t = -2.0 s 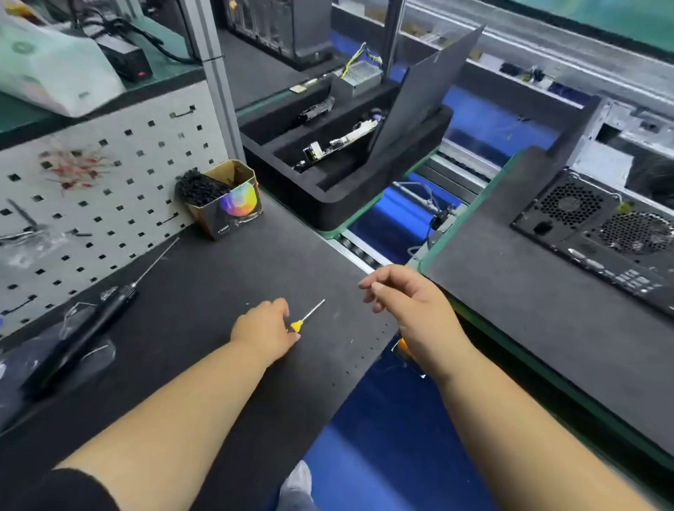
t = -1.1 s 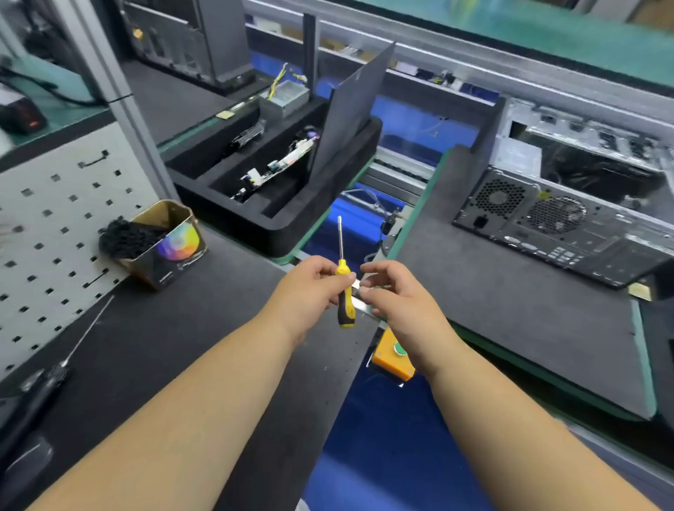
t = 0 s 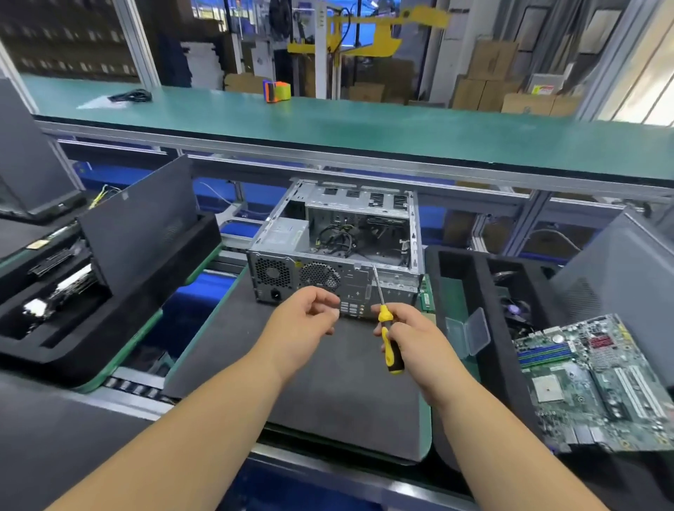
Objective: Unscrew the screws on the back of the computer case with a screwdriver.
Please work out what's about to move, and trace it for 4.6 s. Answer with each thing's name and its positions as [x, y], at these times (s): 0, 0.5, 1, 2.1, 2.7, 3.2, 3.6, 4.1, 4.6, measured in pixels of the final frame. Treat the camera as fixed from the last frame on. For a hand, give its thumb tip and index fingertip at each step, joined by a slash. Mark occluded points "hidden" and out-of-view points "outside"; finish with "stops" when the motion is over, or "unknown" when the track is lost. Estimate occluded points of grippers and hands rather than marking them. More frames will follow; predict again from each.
yellow and black screwdriver: [385, 316] [388, 282] [383, 263] [401, 294] [429, 288] [443, 288] [414, 299] [389, 323] [388, 335]
open computer case: [339, 248] [339, 248] [339, 247] [339, 267] [337, 266] [349, 271] stops
left hand: [333, 313]/[339, 305] [320, 270]/[320, 248] [321, 259]/[318, 250] [327, 287]/[323, 277] [326, 283]/[328, 275] [345, 289]/[343, 281] [361, 302]/[368, 281] [362, 301]/[376, 285] [365, 291]/[375, 286]
right hand: [391, 331]/[369, 311] [381, 294]/[371, 280] [368, 269]/[370, 263] [389, 295]/[391, 289] [418, 300]/[417, 292] [433, 302]/[433, 290] [407, 306]/[414, 303] [389, 325]/[384, 324] [386, 335]/[381, 338]

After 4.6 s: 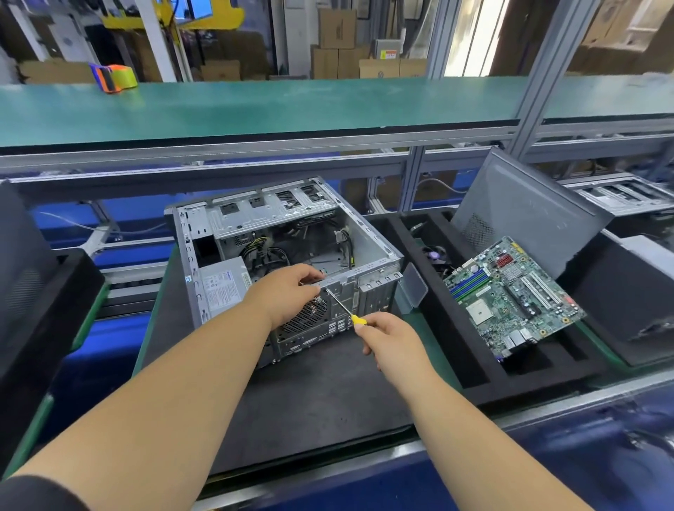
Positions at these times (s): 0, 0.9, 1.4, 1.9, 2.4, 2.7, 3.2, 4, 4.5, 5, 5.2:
right hand: [356, 321]/[353, 326] [355, 326]/[352, 333] [356, 323]/[337, 336] [355, 320]/[344, 336] [354, 317]/[354, 335] [346, 317]/[340, 329] [347, 319]/[358, 322] [347, 322]/[348, 348] [347, 320]/[344, 345] [352, 321]/[349, 346] [351, 320]/[362, 326]

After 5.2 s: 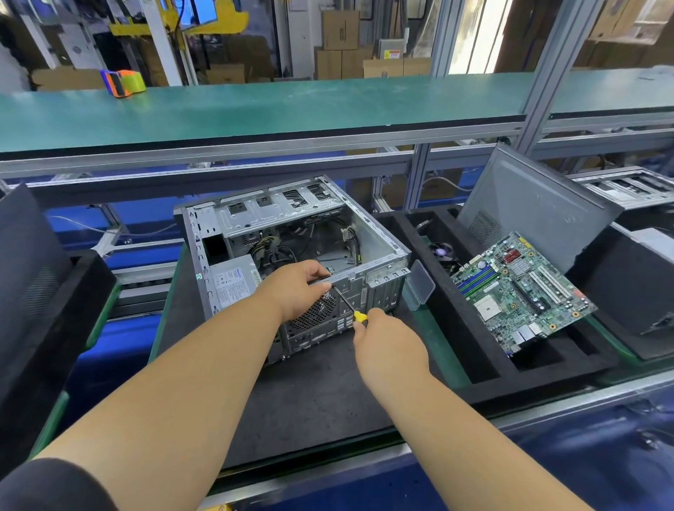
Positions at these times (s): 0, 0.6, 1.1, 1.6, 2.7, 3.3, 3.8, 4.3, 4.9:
right hand: [360, 314]/[370, 321] [361, 319]/[347, 336] [361, 314]/[367, 337] [364, 309]/[351, 334] [360, 313]/[356, 331] [360, 314]/[368, 334] [360, 316]/[345, 336] [362, 315]/[367, 338] [362, 319]/[344, 333]

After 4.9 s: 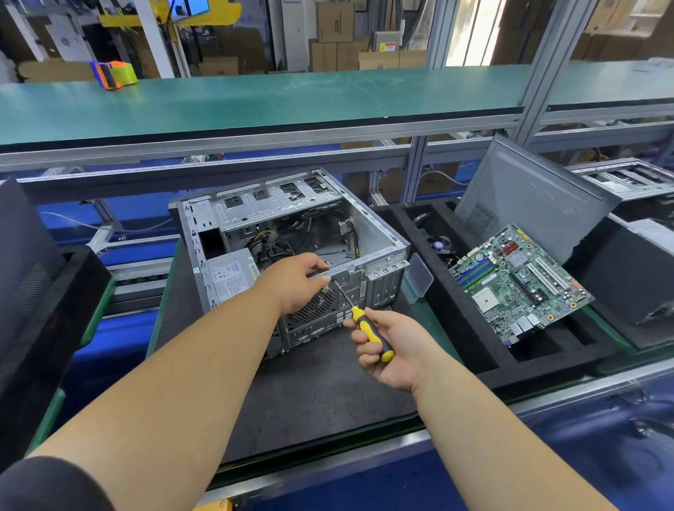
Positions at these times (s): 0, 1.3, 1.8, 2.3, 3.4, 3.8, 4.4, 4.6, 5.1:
left hand: [327, 275]/[328, 270] [327, 275]/[328, 271] [327, 274]/[328, 270] [327, 275]/[328, 270] [327, 275]/[328, 270] [327, 274]/[328, 270] [327, 274]/[329, 271] [327, 273]/[329, 271] [313, 260]/[323, 251]
right hand: [362, 311]/[345, 325] [358, 311]/[347, 330] [357, 311]/[369, 312] [359, 313]/[345, 330] [361, 313]/[344, 333] [365, 311]/[375, 317] [360, 311]/[347, 331] [364, 317]/[371, 320] [375, 315]/[362, 320]

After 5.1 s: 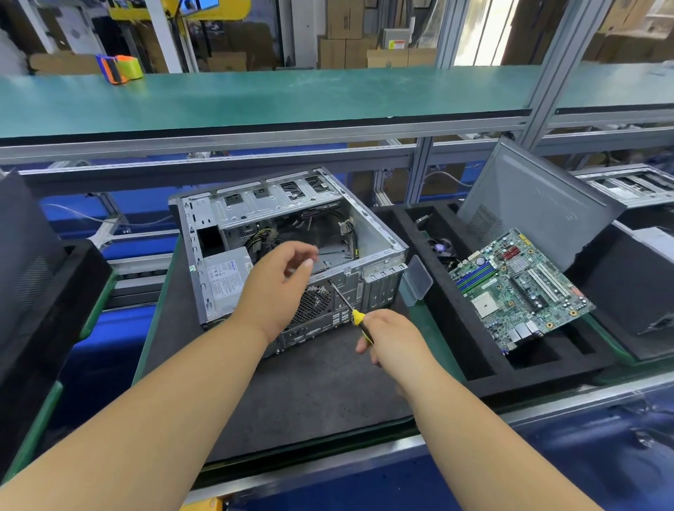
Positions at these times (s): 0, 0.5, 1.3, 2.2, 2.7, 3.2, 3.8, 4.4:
yellow and black screwdriver: [358, 317] [361, 315] [360, 317] [368, 324] [447, 308] [498, 319] [471, 302] [334, 322]
left hand: [307, 263]/[318, 254] [331, 287]/[343, 289] [328, 289]/[340, 285] [335, 289]/[343, 289] [414, 322]/[413, 331] [460, 351]/[451, 353] [447, 326]/[448, 324] [291, 311]/[292, 301]
right hand: [370, 320]/[356, 324] [361, 316]/[355, 315] [361, 316]/[360, 329] [373, 321]/[367, 332] [443, 311]/[442, 324] [495, 321]/[492, 330] [466, 307]/[466, 316] [331, 327]/[331, 340]

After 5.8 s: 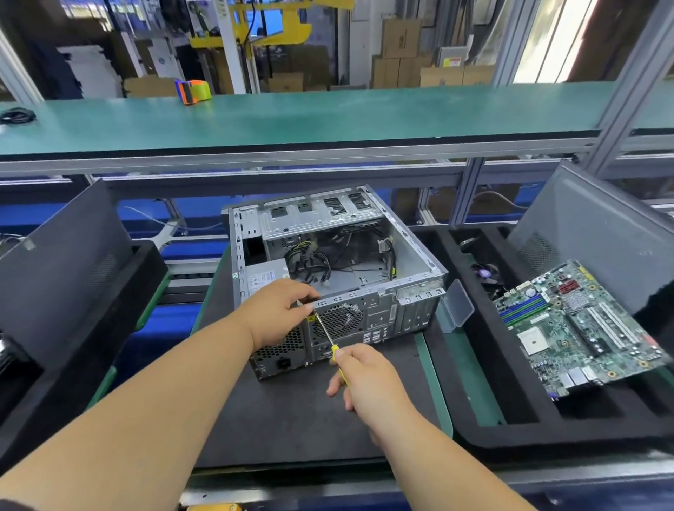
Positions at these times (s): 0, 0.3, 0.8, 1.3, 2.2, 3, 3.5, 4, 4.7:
yellow and black screwdriver: [336, 351] [329, 355] [330, 353] [331, 354] [331, 353] [324, 362] [327, 358] [327, 361] [324, 363]
right hand: [340, 351]/[333, 363] [331, 355]/[325, 368] [334, 353]/[326, 363] [332, 354]/[329, 369] [335, 351]/[330, 366] [327, 344]/[316, 371] [325, 350]/[316, 379] [331, 352]/[316, 377] [328, 358]/[302, 374]

